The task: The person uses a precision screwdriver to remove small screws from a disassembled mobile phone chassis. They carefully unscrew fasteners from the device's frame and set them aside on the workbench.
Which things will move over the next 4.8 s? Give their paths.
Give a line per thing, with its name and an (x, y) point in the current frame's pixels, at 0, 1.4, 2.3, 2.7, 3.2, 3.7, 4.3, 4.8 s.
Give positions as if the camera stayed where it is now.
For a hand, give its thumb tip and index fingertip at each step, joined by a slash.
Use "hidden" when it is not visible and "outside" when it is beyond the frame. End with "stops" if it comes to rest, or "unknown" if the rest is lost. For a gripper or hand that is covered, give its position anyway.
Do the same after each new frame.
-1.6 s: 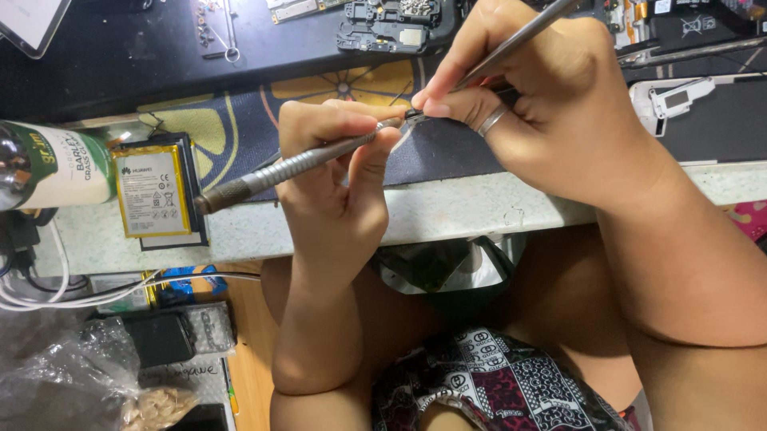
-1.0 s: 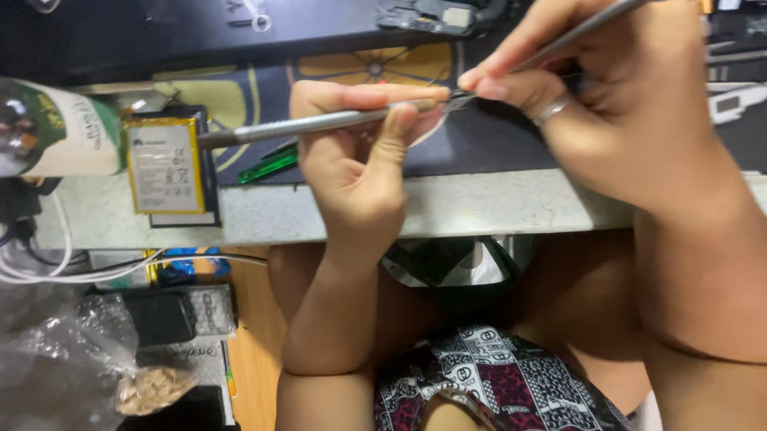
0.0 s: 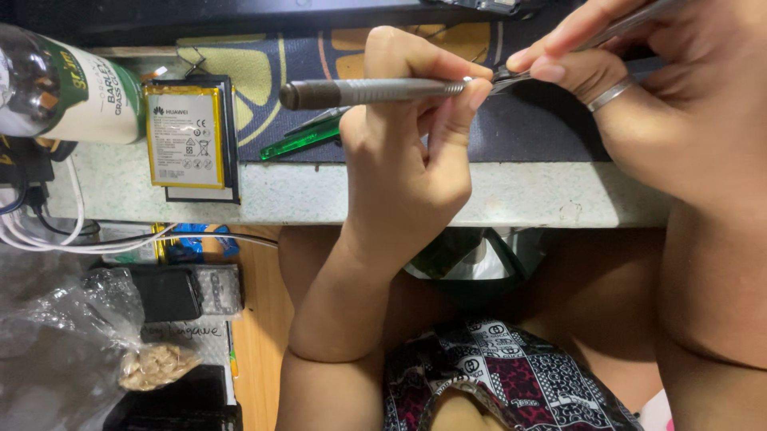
silver ribbed precision tool with brass ends: (386, 90) (401, 91) (367, 103) (372, 115) (367, 100) (371, 98) (334, 118) (387, 145)
thin metal pry tool: (617, 29) (641, 26) (638, 41) (617, 39) (614, 37) (603, 45) (611, 40) (678, 17)
black and silver phone chassis: (635, 65) (628, 65) (617, 71) (611, 66) (531, 71) (513, 78) (514, 74) (583, 74)
left hand: (476, 79)/(453, 90) (498, 73)/(466, 82) (458, 90)/(425, 90) (468, 93)/(432, 86) (474, 86)/(437, 91) (475, 84)/(438, 91) (425, 90)/(388, 92) (470, 105)/(425, 104)
right hand: (544, 71)/(553, 69) (544, 64)/(559, 64) (552, 71)/(557, 68) (553, 71)/(556, 69) (553, 70)/(553, 70) (551, 71)/(548, 73) (558, 62)/(551, 68) (621, 34)/(601, 74)

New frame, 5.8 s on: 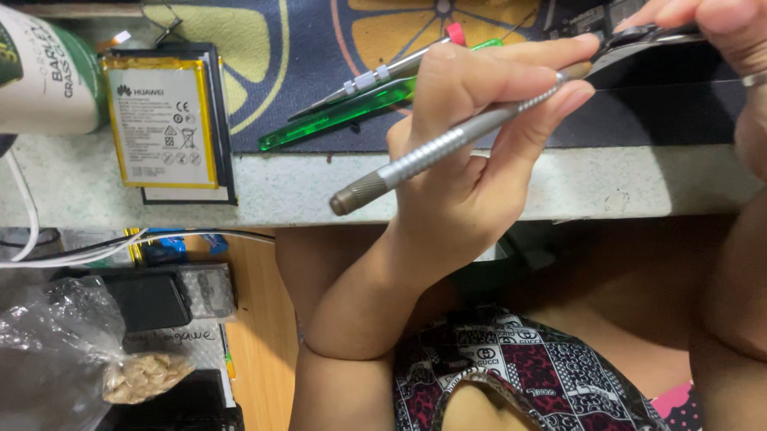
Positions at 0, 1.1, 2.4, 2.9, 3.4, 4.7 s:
silver ribbed precision tool with brass ends: (461, 135) (454, 133) (448, 125) (450, 124) (456, 128) (452, 144)
thin metal pry tool: (683, 32) outside outside outside outside (747, 164)
black and silver phone chassis: (659, 43) (644, 61) (639, 59) (641, 58) (639, 60) (660, 97)
left hand: (579, 95)/(531, 90) (577, 90)/(517, 90) (563, 93)/(518, 85) (562, 91)/(517, 88) (559, 94)/(521, 85) (548, 124)/(514, 95)
right hand: (716, 13)/(644, 58) (711, 23)/(670, 61) (699, 27)/(674, 66) (696, 22)/(668, 57) (697, 29)/(672, 61) (678, 144)/(661, 137)

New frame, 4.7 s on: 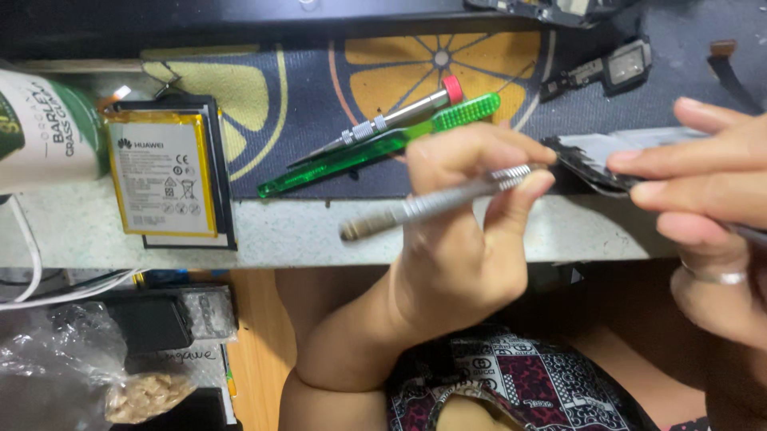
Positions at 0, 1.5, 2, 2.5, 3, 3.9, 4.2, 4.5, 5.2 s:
silver ribbed precision tool with brass ends: (443, 200) (464, 262) (475, 256) (477, 204) (468, 195) (382, 188) (431, 207) (431, 212) (445, 244)
thin metal pry tool: (745, 232) (740, 208) (744, 197) (748, 193) outside outside outside (766, 154) (764, 150)
black and silver phone chassis: (659, 153) (638, 153) (628, 152) (625, 150) (615, 157) (609, 142) (606, 141) (601, 138) (611, 135)
left hand: (542, 182)/(506, 160) (575, 205)/(542, 201) (571, 188)/(543, 185) (567, 170)/(547, 156) (558, 168)/(534, 163) (521, 157)/(475, 159) (545, 172)/(510, 171) (545, 173)/(507, 172) (571, 194)/(518, 193)
right hand: (676, 204)/(659, 192) (668, 185)/(650, 183) (670, 163)/(652, 169) (662, 159)/(648, 166) (640, 159)/(666, 153) (647, 148)/(660, 147) (649, 154)/(661, 153) (654, 156)/(662, 156) (664, 128)/(669, 139)

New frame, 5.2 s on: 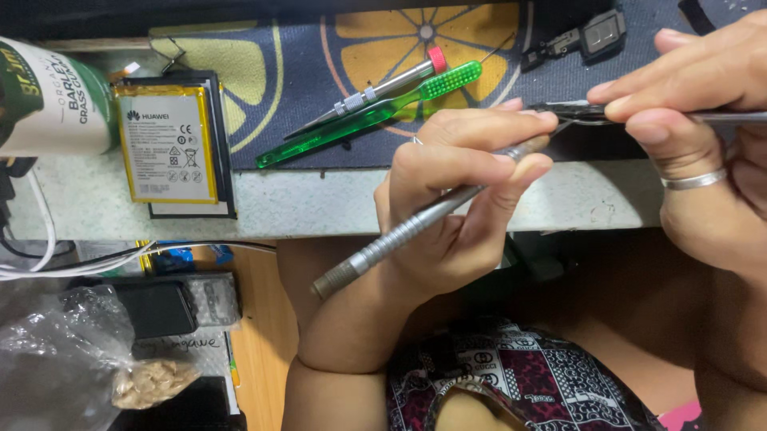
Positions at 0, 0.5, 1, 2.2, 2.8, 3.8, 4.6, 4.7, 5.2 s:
silver ribbed precision tool with brass ends: (431, 214) (442, 201) (439, 189) (452, 172) (448, 160) (453, 135) (405, 197) (416, 201) (425, 175)
thin metal pry tool: (717, 116) (725, 128) (729, 131) (739, 143) (750, 127) (730, 87) outside outside (760, 190)
black and silver phone chassis: (582, 114) (586, 119) (583, 122) (573, 122) (578, 125) (580, 111) (582, 128) (583, 130) (600, 129)
left hand: (545, 163)/(493, 160) (552, 154)/(513, 149) (541, 142)/(509, 142) (539, 128)/(515, 126) (532, 131)/(507, 133) (527, 119)/(507, 121) (516, 167)/(470, 160) (523, 177)/(482, 160) (531, 153)/(503, 150)
right hand: (628, 103)/(635, 114) (620, 114)/(635, 119) (622, 123)/(633, 121) (607, 130)/(620, 129) (599, 120)/(631, 124) (611, 118)/(633, 123) (604, 127)/(627, 121) (599, 140)/(625, 133) (601, 148)/(623, 137)

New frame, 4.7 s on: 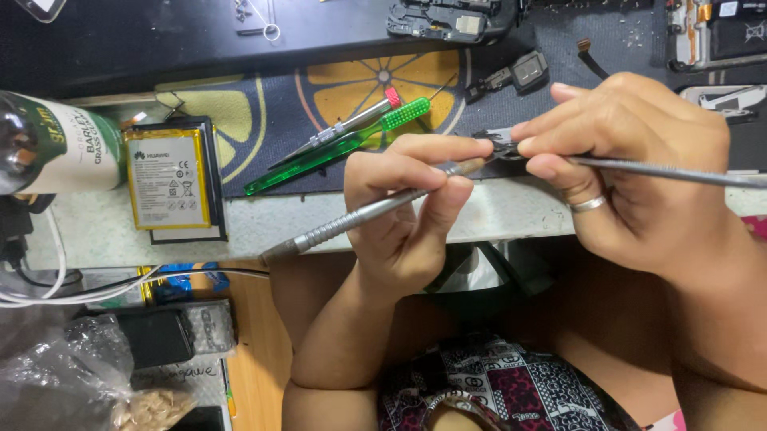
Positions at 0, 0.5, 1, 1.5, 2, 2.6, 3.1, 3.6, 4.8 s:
silver ribbed precision tool with brass ends: (374, 210) (384, 187) (387, 193) (391, 203) (401, 230) (401, 227) (402, 223) (404, 224) (360, 209)
thin metal pry tool: (653, 171) (647, 183) (672, 197) (671, 178) (660, 180) (658, 177) (671, 177) (675, 169) (668, 136)
black and silver phone chassis: (508, 142) (523, 141) (596, 134) (585, 139) (582, 133) (587, 126) (596, 126) (601, 124) (548, 133)
left hand: (464, 184)/(425, 172) (473, 165)/(446, 163) (482, 168)/(451, 164) (486, 173)/(455, 163) (492, 185)/(466, 177) (479, 188)/(459, 183) (481, 174)/(457, 178) (481, 175)/(457, 174) (451, 188)/(411, 172)
right hand: (522, 150)/(541, 143) (525, 156)/(541, 147) (548, 166)/(558, 149) (551, 158)/(563, 145) (556, 159)/(560, 150) (556, 158)/(565, 150) (555, 161)/(564, 155) (556, 153)/(565, 148) (554, 142)/(555, 135)

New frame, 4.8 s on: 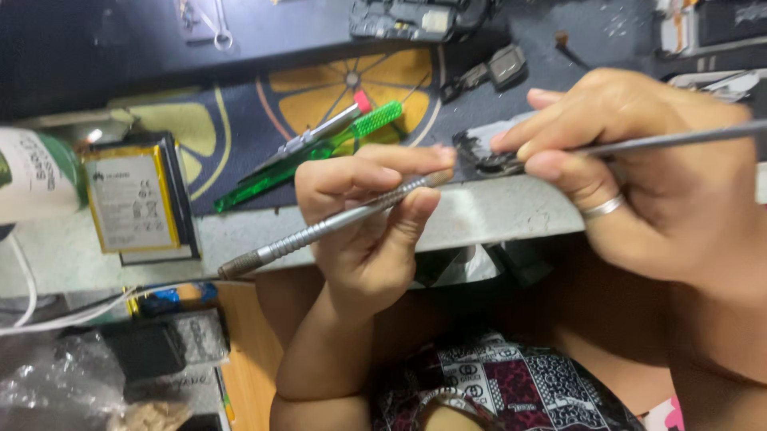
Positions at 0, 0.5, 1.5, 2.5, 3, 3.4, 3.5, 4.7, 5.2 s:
silver ribbed precision tool with brass ends: (336, 223) (360, 253) (380, 207) (371, 176) (375, 176) (375, 177) (377, 179) (315, 179) (345, 212)
thin metal pry tool: (653, 142) (681, 128) (673, 192) (691, 224) (687, 209) (682, 225) (673, 221) (682, 179) (678, 134)
black and silver phone chassis: (527, 139) (511, 155) (569, 132) (596, 123) (599, 122) (604, 124) (607, 122) (504, 124) (501, 127)
left hand: (430, 198)/(387, 183) (498, 211)/(457, 190) (501, 195)/(471, 183) (488, 178)/(458, 166) (491, 175)/(462, 163) (493, 177)/(463, 165) (494, 177)/(465, 164) (441, 165)/(379, 139) (481, 193)/(421, 158)
right hand: (534, 149)/(536, 141) (533, 149)/(540, 140) (553, 185)/(558, 158) (582, 224)/(575, 167) (654, 234)/(598, 185) (606, 227)/(581, 173) (559, 197)/(558, 164) (517, 151)/(536, 130) (534, 123)/(551, 111)

